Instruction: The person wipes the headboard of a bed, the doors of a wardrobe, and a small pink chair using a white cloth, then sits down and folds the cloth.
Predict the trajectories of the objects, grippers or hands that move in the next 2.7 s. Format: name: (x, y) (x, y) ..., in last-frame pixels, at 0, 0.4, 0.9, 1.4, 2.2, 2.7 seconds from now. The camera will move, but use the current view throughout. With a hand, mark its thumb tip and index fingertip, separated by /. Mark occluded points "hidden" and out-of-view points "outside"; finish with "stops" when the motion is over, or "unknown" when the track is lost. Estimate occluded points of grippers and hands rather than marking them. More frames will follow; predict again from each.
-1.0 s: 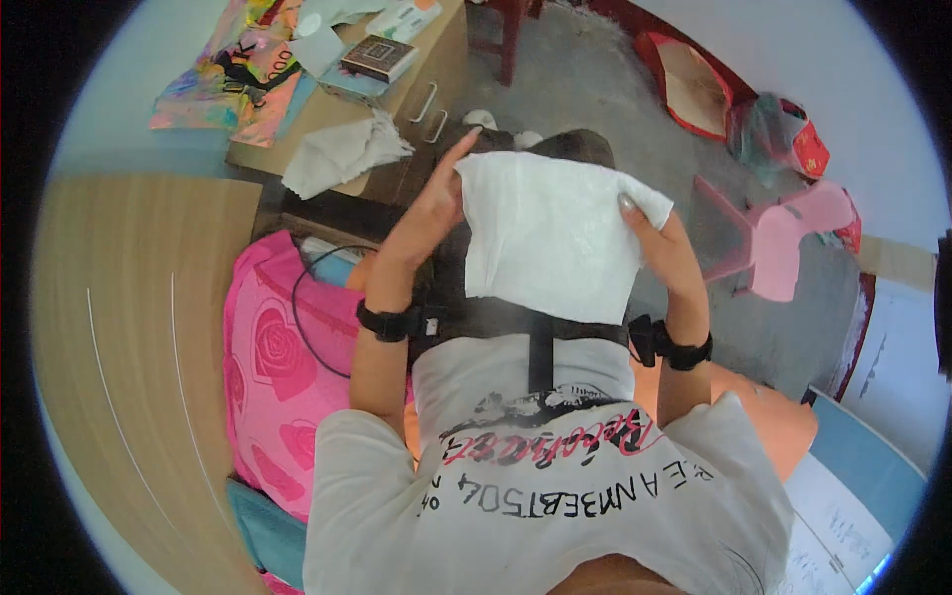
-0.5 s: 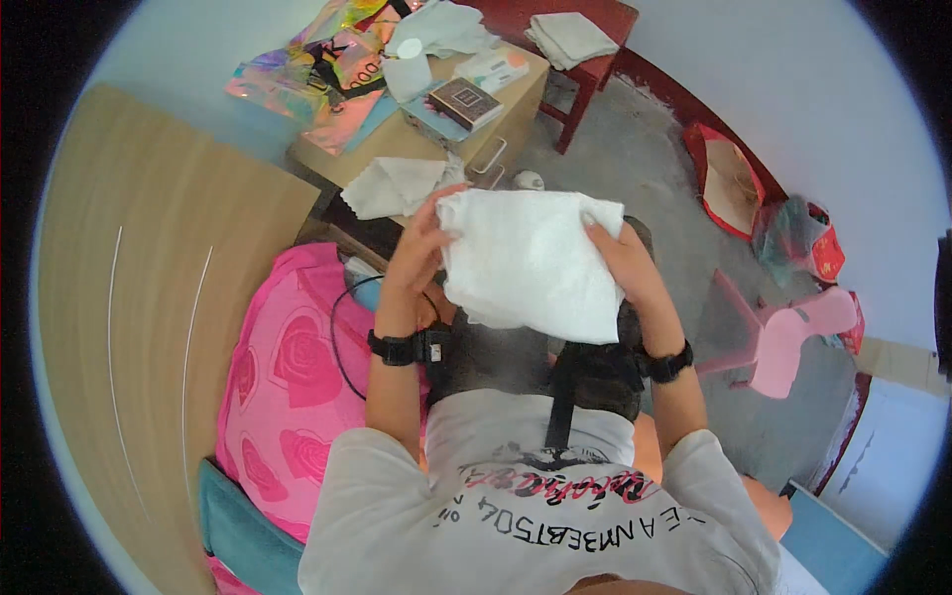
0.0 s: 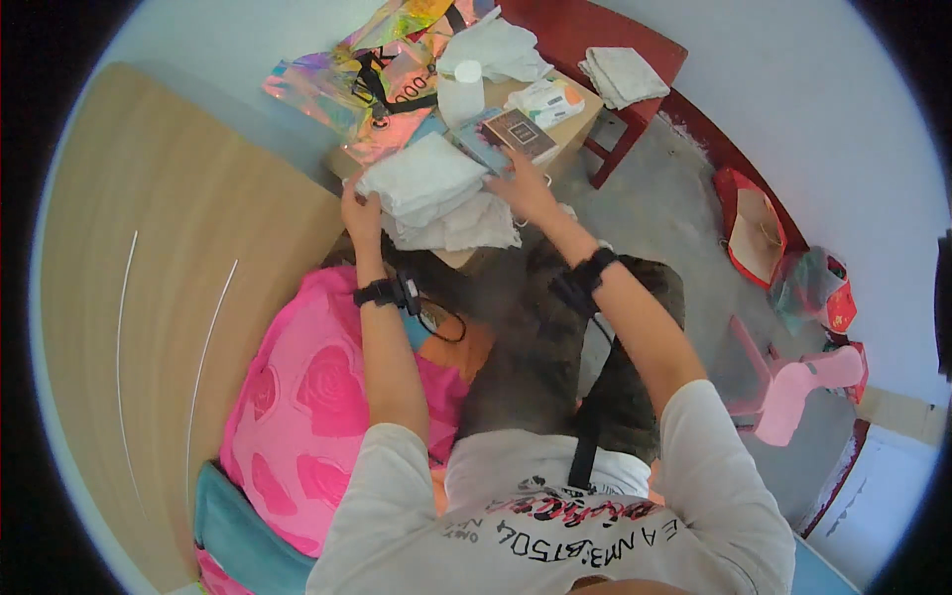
folded white cloth: (424, 178) (426, 177) (416, 190) (473, 170) stops
loose white cloth: (495, 48) (495, 48) (495, 48) (495, 48) (505, 37) outside
left hand: (372, 195)/(361, 171) (413, 168)/(418, 164) (456, 186)/(446, 160) (492, 67)/(491, 60) (498, 25)/(483, 3) outside
right hand: (487, 179)/(503, 148) (552, 181)/(549, 166) (652, 209)/(646, 203) (626, 219)/(615, 213) (641, 230)/(633, 222) (659, 255)/(651, 245)

